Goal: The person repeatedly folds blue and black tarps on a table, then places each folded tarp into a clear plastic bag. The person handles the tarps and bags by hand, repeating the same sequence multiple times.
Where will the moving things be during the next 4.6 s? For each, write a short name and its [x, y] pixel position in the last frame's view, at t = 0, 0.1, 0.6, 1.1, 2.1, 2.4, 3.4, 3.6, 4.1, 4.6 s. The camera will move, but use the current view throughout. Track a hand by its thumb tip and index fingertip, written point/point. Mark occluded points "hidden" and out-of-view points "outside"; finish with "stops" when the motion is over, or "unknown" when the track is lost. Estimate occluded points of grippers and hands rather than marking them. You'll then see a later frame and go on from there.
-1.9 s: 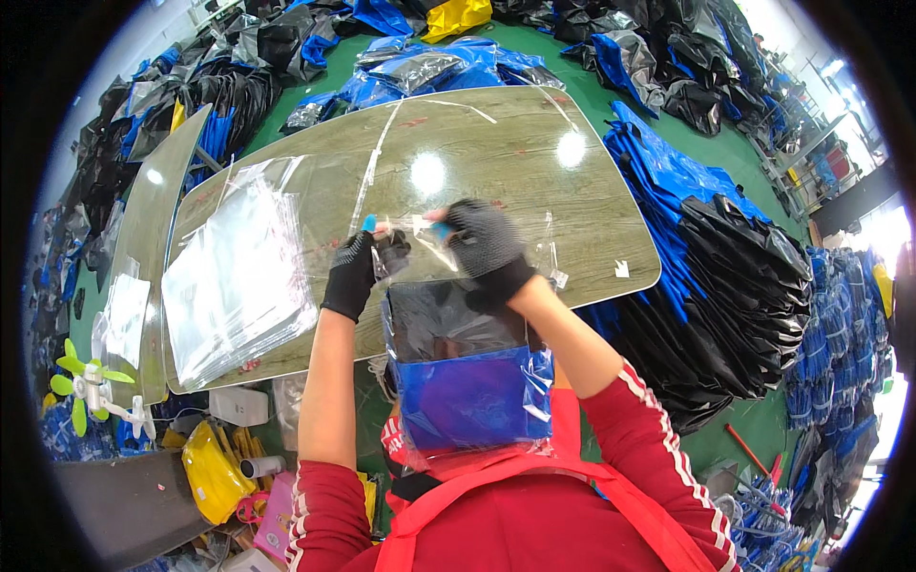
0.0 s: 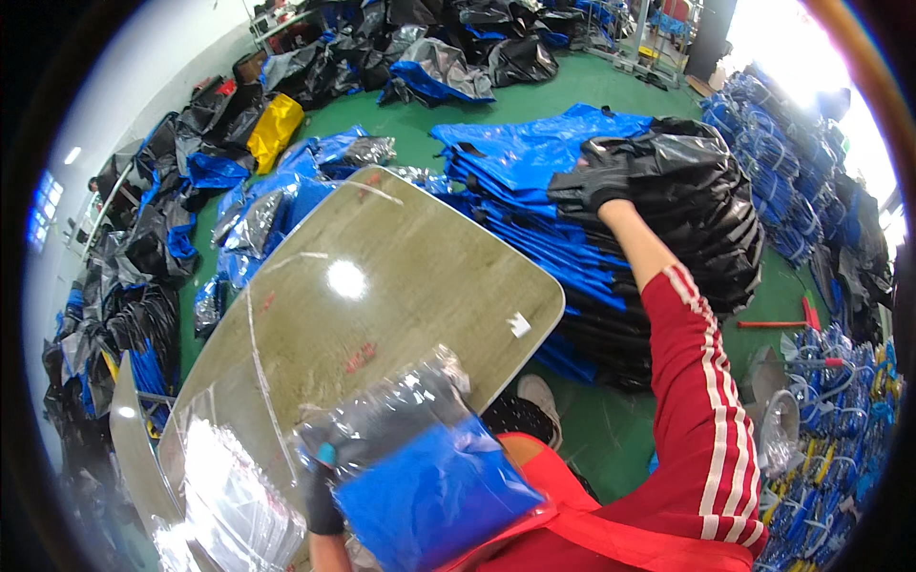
folded blue and black tarp in clear bag: [418, 472] [356, 403] hidden hidden hidden hidden hidden hidden hidden hidden
blue and black tarp with strap: [608, 154] [609, 145] [479, 315] [424, 391] [357, 450] [376, 431] [362, 431] [352, 425] [375, 445] [375, 459]
left hand: [322, 456]/[318, 440] [246, 404]/[260, 389] [275, 342]/[296, 330] [237, 420]/[248, 409] [275, 474]/[243, 458] [371, 442]/[339, 412] [511, 380]/[505, 344] [517, 405]/[513, 369] [400, 374]/[385, 340] [353, 402]/[342, 380]
right hand: [575, 185]/[579, 173] [583, 154]/[586, 147] [651, 462]/[637, 453] [610, 275]/[631, 259] [462, 288]/[490, 271] [501, 207]/[515, 199] [347, 244]/[320, 196] [344, 175]/[351, 163] [422, 393]/[385, 383] [418, 347]/[433, 319]

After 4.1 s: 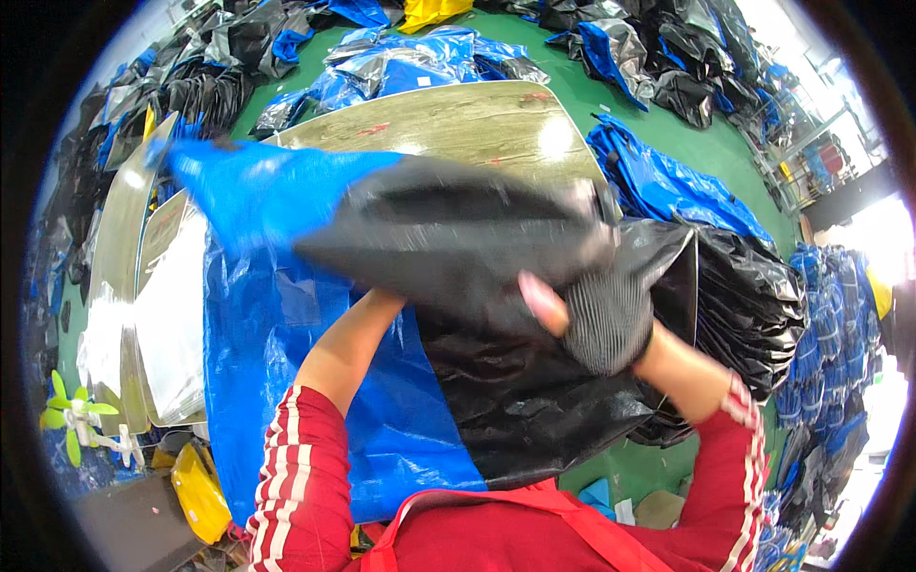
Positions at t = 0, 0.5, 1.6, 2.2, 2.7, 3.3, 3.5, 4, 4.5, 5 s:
blue and black tarp with strap: [422, 322] [427, 329] [419, 295] [422, 259] [420, 276] [407, 293] [403, 292] [435, 302] [445, 289] [462, 283]
left hand: [468, 271]/[475, 232] [407, 269]/[408, 242] [372, 322]/[356, 275] [475, 263]/[467, 214] unknown
right hand: [538, 297]/[518, 265] [585, 253]/[605, 240] [647, 60]/[633, 13] [618, 220]/[605, 189] [585, 329]/[560, 312] [597, 324]/[573, 314] [598, 321]/[573, 311] [594, 329]/[589, 318] [510, 267]/[520, 222] [657, 192]/[671, 188]

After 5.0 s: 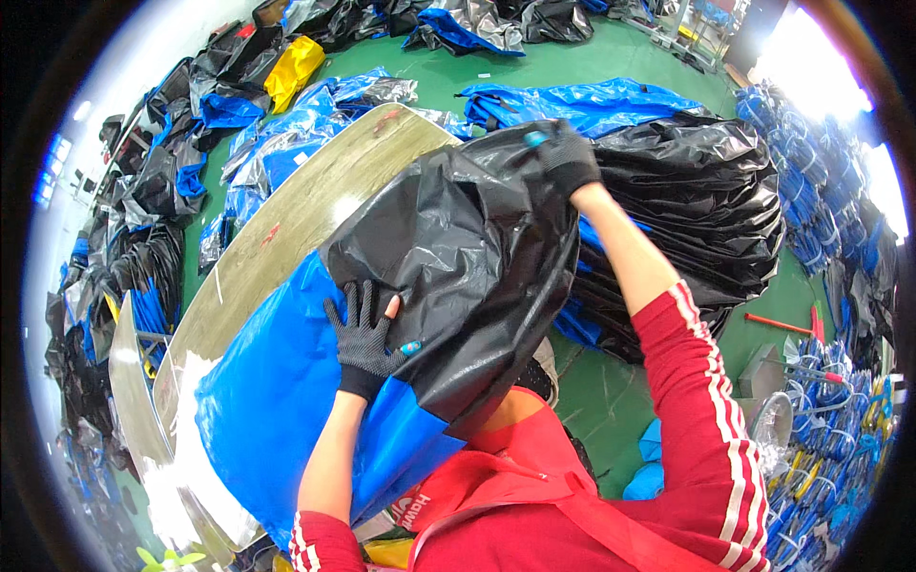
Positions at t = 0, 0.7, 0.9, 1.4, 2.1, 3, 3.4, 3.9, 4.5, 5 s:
blue and black tarp with strap: [394, 329] [387, 353] [392, 344] [373, 380] [369, 318] [361, 375] [359, 382] [373, 360] [380, 345] [406, 328]
left hand: [417, 345]/[393, 296] [229, 362]/[196, 371] [227, 397]/[224, 414] [462, 480]/[465, 441] [384, 283]/[370, 265] [305, 515]/[274, 504] [295, 527]/[291, 514] [295, 519]/[293, 502] [333, 356]/[303, 308] [486, 226]/[484, 175]
right hand: [531, 137]/[547, 123] [478, 221]/[467, 192] [476, 220]/[470, 184] [489, 230]/[472, 213] [492, 321]/[460, 296] [542, 312]/[504, 310] [469, 322]/[490, 281] [311, 426]/[281, 388] [378, 296]/[358, 268] [527, 182]/[549, 186]

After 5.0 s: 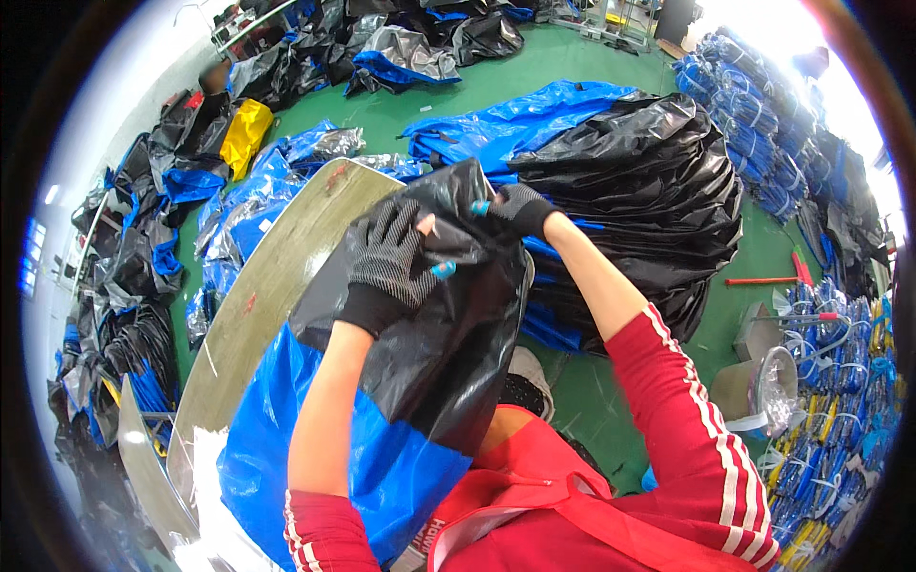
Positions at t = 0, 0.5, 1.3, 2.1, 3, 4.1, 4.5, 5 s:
blue and black tarp with strap: [386, 372] [402, 369] [406, 399] [405, 397] [420, 402] [383, 425] [378, 433] [369, 413]
left hand: [438, 264]/[427, 217] [458, 312]/[441, 260] [215, 432]/[209, 441] [229, 461]/[220, 465] [450, 335]/[449, 296] [320, 543]/[310, 529] outside [272, 516]/[235, 516]
right hand: [473, 212]/[497, 209] [509, 254]/[526, 236] [583, 220]/[570, 203] [527, 154]/[545, 152] [539, 346]/[517, 310] [430, 283]/[446, 269] [436, 279]/[453, 265] [437, 287]/[449, 265]

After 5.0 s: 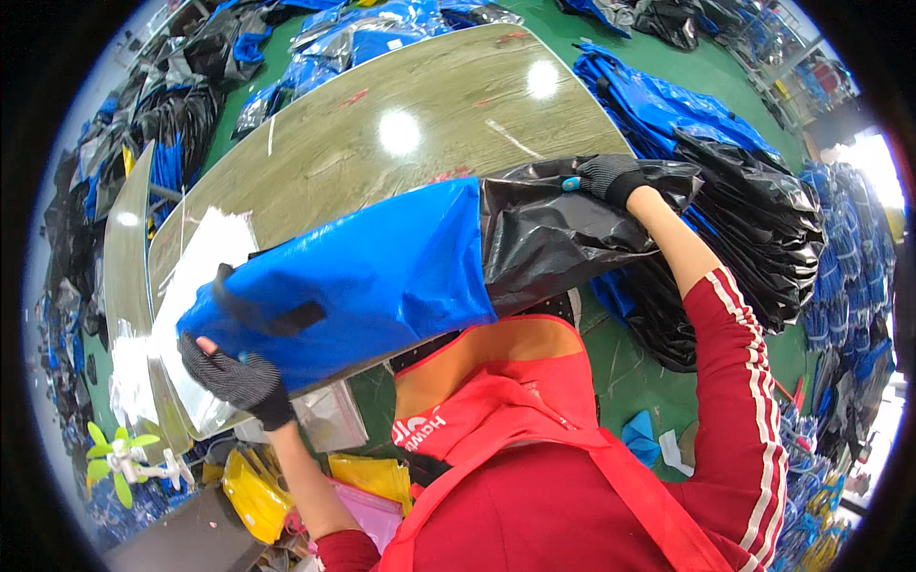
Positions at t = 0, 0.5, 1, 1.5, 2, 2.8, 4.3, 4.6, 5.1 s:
blue and black tarp with strap: [444, 260] [443, 259] [471, 249] [475, 247] [465, 243] [387, 295] [379, 295] [375, 292] [448, 246]
left hand: [259, 332]/[214, 317] [391, 261]/[384, 224] [326, 252]/[317, 230] [514, 261]/[495, 194] [553, 255]/[536, 187] [435, 271]/[428, 221] [245, 378]/[259, 368] [243, 394]/[255, 372] [506, 205]/[488, 209]
right hand: [564, 184]/[578, 173] [477, 240]/[464, 185] [459, 260]/[449, 206] [591, 198]/[586, 173] [640, 202]/[639, 184] [415, 134]/[419, 144] [331, 296]/[323, 259] [334, 309]/[320, 272] [401, 300]/[382, 301]

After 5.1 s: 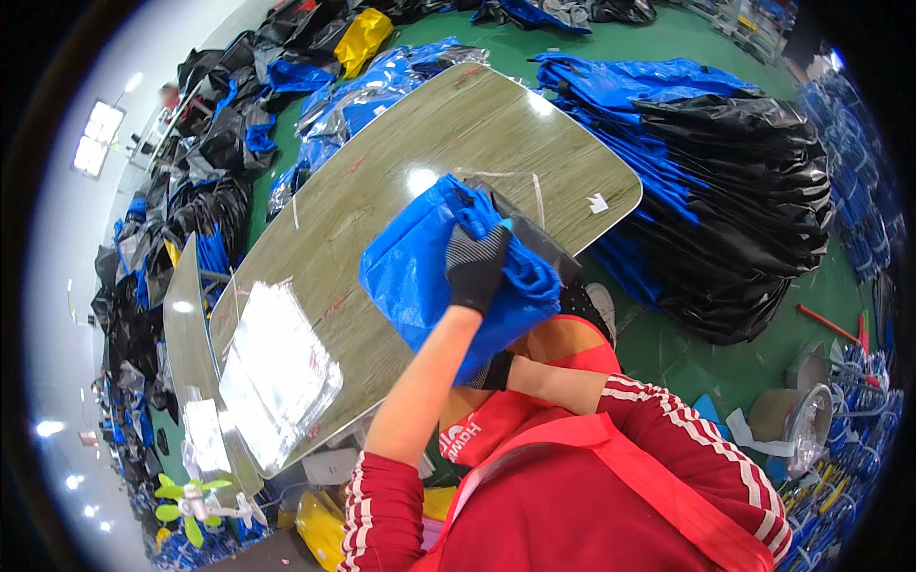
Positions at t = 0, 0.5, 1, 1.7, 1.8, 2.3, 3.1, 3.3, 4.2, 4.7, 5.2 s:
blue and black tarp with strap: [458, 272] [460, 272] [480, 294] [503, 309] [508, 323] [529, 332] [545, 292] [534, 303] [455, 385] [449, 388] [449, 392]
clear plastic bag: [276, 372] [276, 372] [276, 372] [276, 372] [276, 372] [268, 377] [379, 299] [379, 297] [362, 290] stops
left hand: [486, 221]/[475, 229] [484, 224]/[484, 211] [471, 240]/[472, 209] [418, 313]/[404, 302] [449, 298]/[433, 264] [318, 305]/[309, 304] [420, 321]/[411, 320] [399, 315]/[397, 314] [382, 354]/[380, 355] [376, 370]/[374, 366] [371, 378]/[359, 371]
right hand: [434, 330]/[418, 334] [482, 320]/[482, 256] [543, 316]/[517, 284] [555, 297]/[553, 283] [556, 309]/[552, 291] [581, 309]/[574, 299] [594, 243]/[585, 236] [578, 258]/[572, 246] [451, 270]/[458, 271] [447, 248]/[456, 254] [458, 298]/[463, 301]

